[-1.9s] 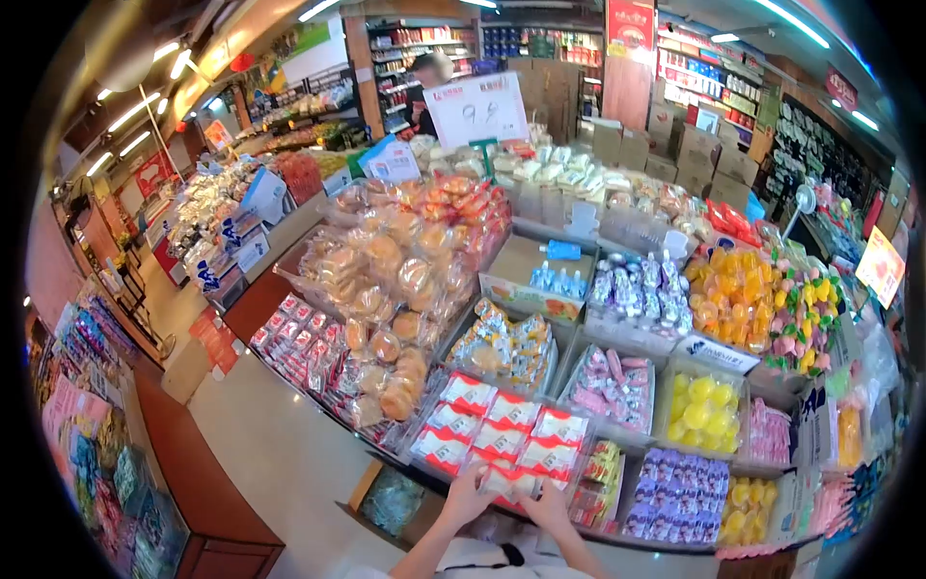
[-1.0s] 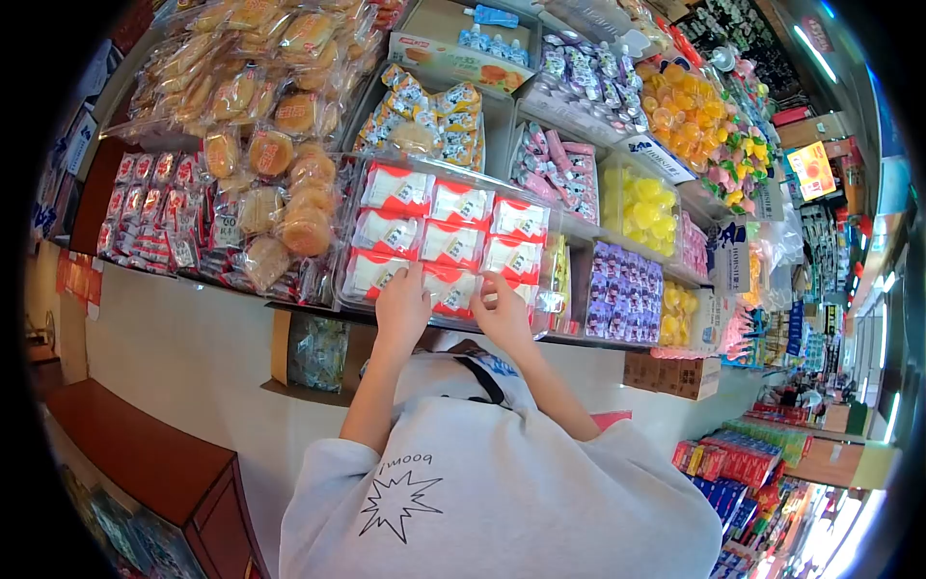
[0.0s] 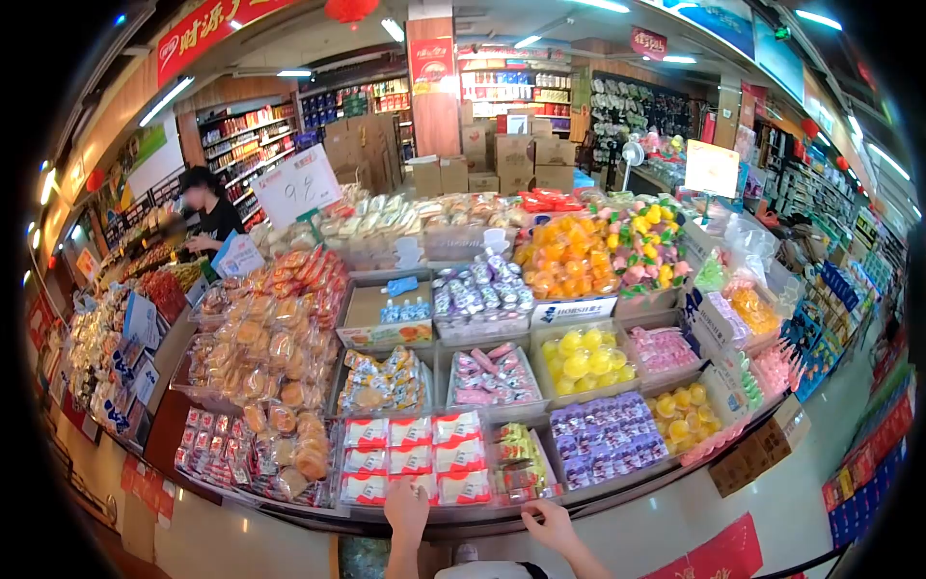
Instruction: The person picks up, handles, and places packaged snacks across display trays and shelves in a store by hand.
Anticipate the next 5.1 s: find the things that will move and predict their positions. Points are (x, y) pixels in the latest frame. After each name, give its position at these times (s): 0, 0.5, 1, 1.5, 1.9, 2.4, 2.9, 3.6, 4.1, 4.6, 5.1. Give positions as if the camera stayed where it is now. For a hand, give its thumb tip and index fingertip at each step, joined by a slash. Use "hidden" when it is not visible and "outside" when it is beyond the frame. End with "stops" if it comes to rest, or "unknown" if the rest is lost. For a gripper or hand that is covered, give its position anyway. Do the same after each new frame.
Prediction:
left hand: (423, 489)/(414, 481) (627, 531)/(624, 526) (727, 561)/(725, 559) unknown
right hand: (524, 516)/(525, 507) (651, 547)/(650, 544) outside unknown

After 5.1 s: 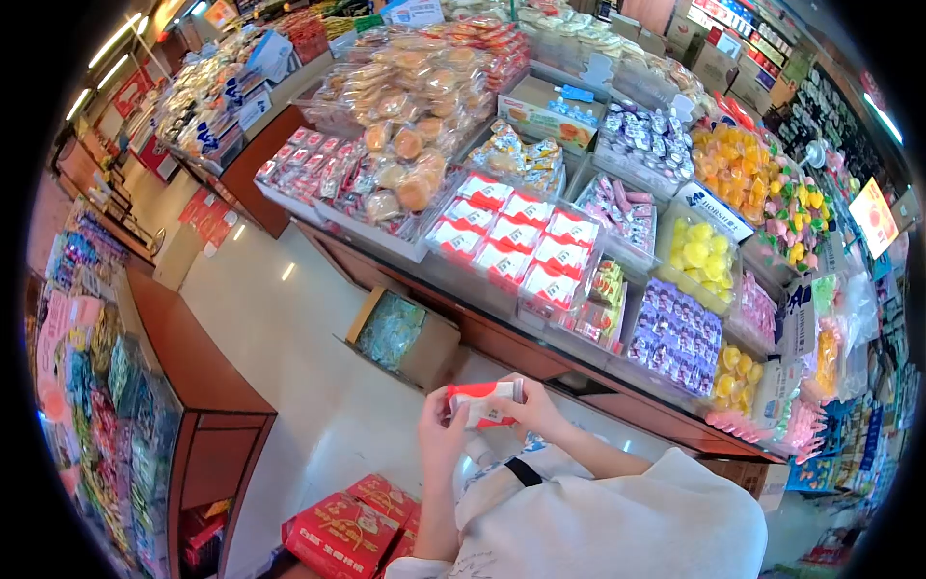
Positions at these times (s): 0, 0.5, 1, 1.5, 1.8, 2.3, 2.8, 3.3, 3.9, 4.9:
red and white snack packet: (482, 404) (496, 267) (478, 225) (476, 219) stops
left hand: (465, 404)/(452, 388) (477, 255)/(471, 240) (462, 212)/(456, 196) (463, 212)/(461, 197) (461, 213)/(461, 200) (461, 217)/(461, 204) (473, 216)/(475, 206) (610, 296)/(614, 293) (670, 501)/(662, 498) outside
right hand: (492, 399)/(493, 391) (528, 266)/(523, 260) (503, 222)/(502, 221) (496, 220)/(497, 219) (495, 220)/(496, 220) (493, 222)/(497, 221) (512, 230)/(513, 227) (642, 314)/(636, 313) (660, 537)/(660, 531) outside

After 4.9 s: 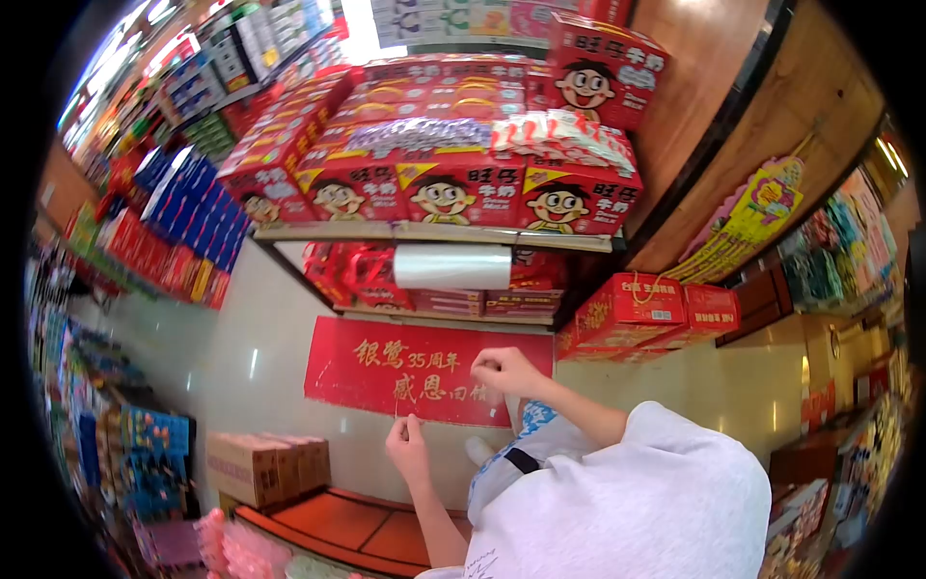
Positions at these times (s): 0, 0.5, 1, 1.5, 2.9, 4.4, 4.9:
red and white snack packet: hidden hidden (564, 129) (570, 117) (734, 464) outside outside
left hand: (411, 415)/(420, 425) (527, 219)/(519, 228) (551, 134)/(545, 124) (547, 121)/(549, 118) (749, 454)/(755, 449) outside outside
right hand: (476, 370)/(476, 370) (598, 190)/(594, 193) (583, 113)/(590, 119) (591, 104)/(599, 108) (745, 470)/(740, 471) outside outside

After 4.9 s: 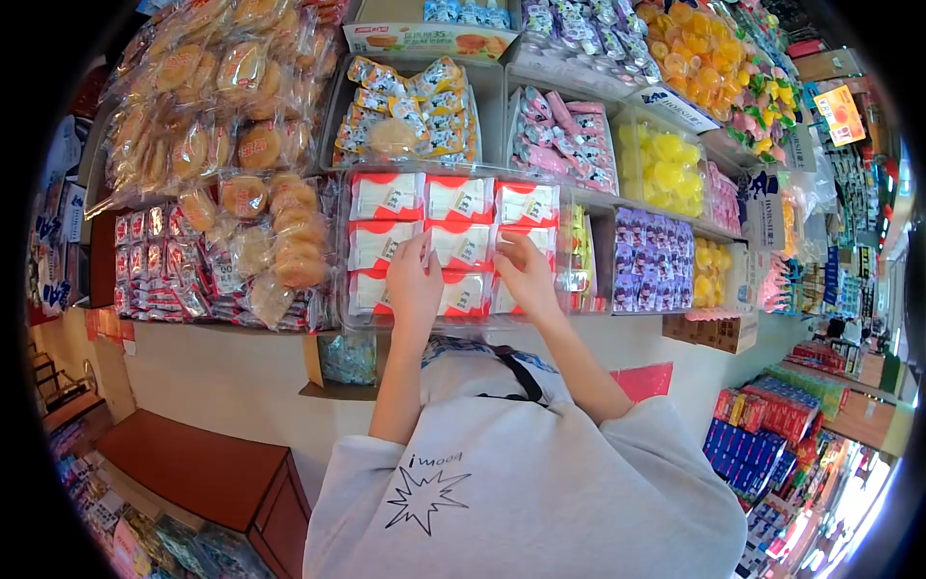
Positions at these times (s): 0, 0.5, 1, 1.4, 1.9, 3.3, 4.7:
left hand: (431, 253)/(426, 234) (478, 265)/(473, 252) (670, 357)/(672, 351) (690, 406)/(692, 403) (714, 437)/(712, 435) outside outside
right hand: (496, 258)/(504, 236) (562, 296)/(563, 278) (682, 377)/(681, 369) (694, 430)/(692, 426) (708, 462)/(705, 460) outside outside

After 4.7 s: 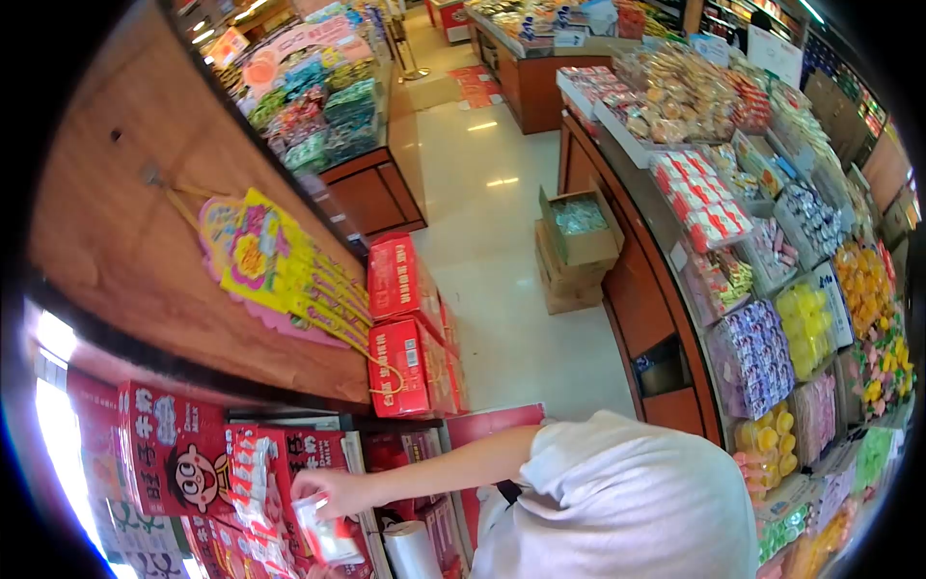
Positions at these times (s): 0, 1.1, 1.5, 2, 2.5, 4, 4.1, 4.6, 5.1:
red and white snack packet: (327, 533) (641, 232) (677, 189) (671, 177) (670, 173) hidden hidden hidden hidden
left hand: (325, 566)/(325, 562) (634, 202)/(634, 202) (675, 160)/(675, 157) (675, 162)/(675, 155) (668, 157)/(671, 150) (711, 335)/(713, 339) (704, 364)/(705, 367) (637, 512)/(635, 514) outside
right hand: (321, 518)/(298, 499) (661, 227)/(662, 227) (692, 189)/(699, 189) (687, 178)/(694, 183) (674, 172)/(684, 178) (691, 355)/(693, 363) (682, 379)/(683, 387) (604, 500)/(603, 506) outside

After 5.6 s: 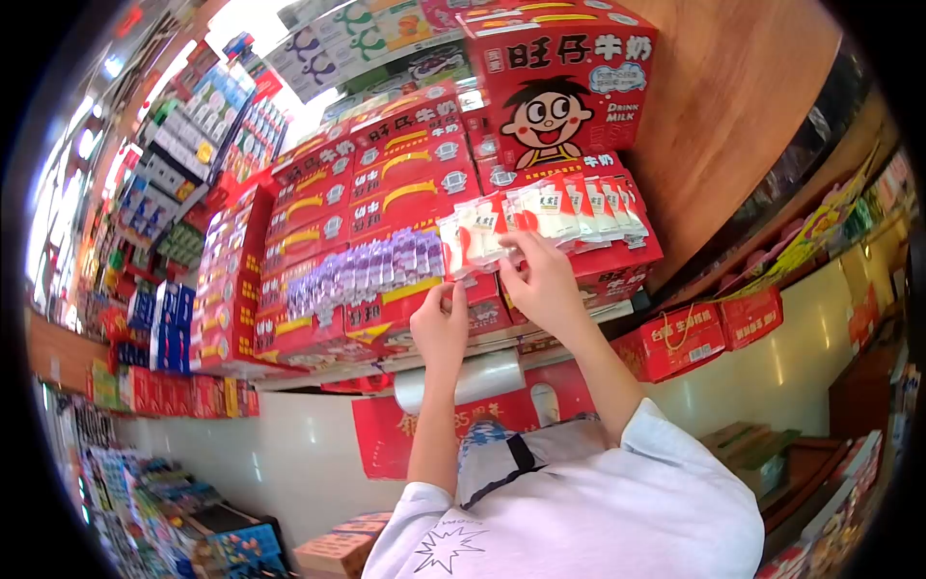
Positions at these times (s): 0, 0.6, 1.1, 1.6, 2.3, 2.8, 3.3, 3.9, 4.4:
red and white snack packet: (482, 236) (443, 233) (530, 420) (645, 541) (762, 526) (785, 541) outside outside outside
left hand: (464, 290)/(457, 291) (457, 278)/(454, 280) (507, 379)/(508, 377) (637, 515)/(647, 507) (753, 515)/(754, 513) (779, 534)/(776, 530) outside (785, 575)/(785, 574) (791, 570)/(791, 571)
right hand: (505, 258)/(506, 241) (466, 219)/(483, 193) (545, 429)/(563, 418) (639, 535)/(642, 533) (751, 523)/(748, 526) (775, 539)/(767, 546) outside outside outside

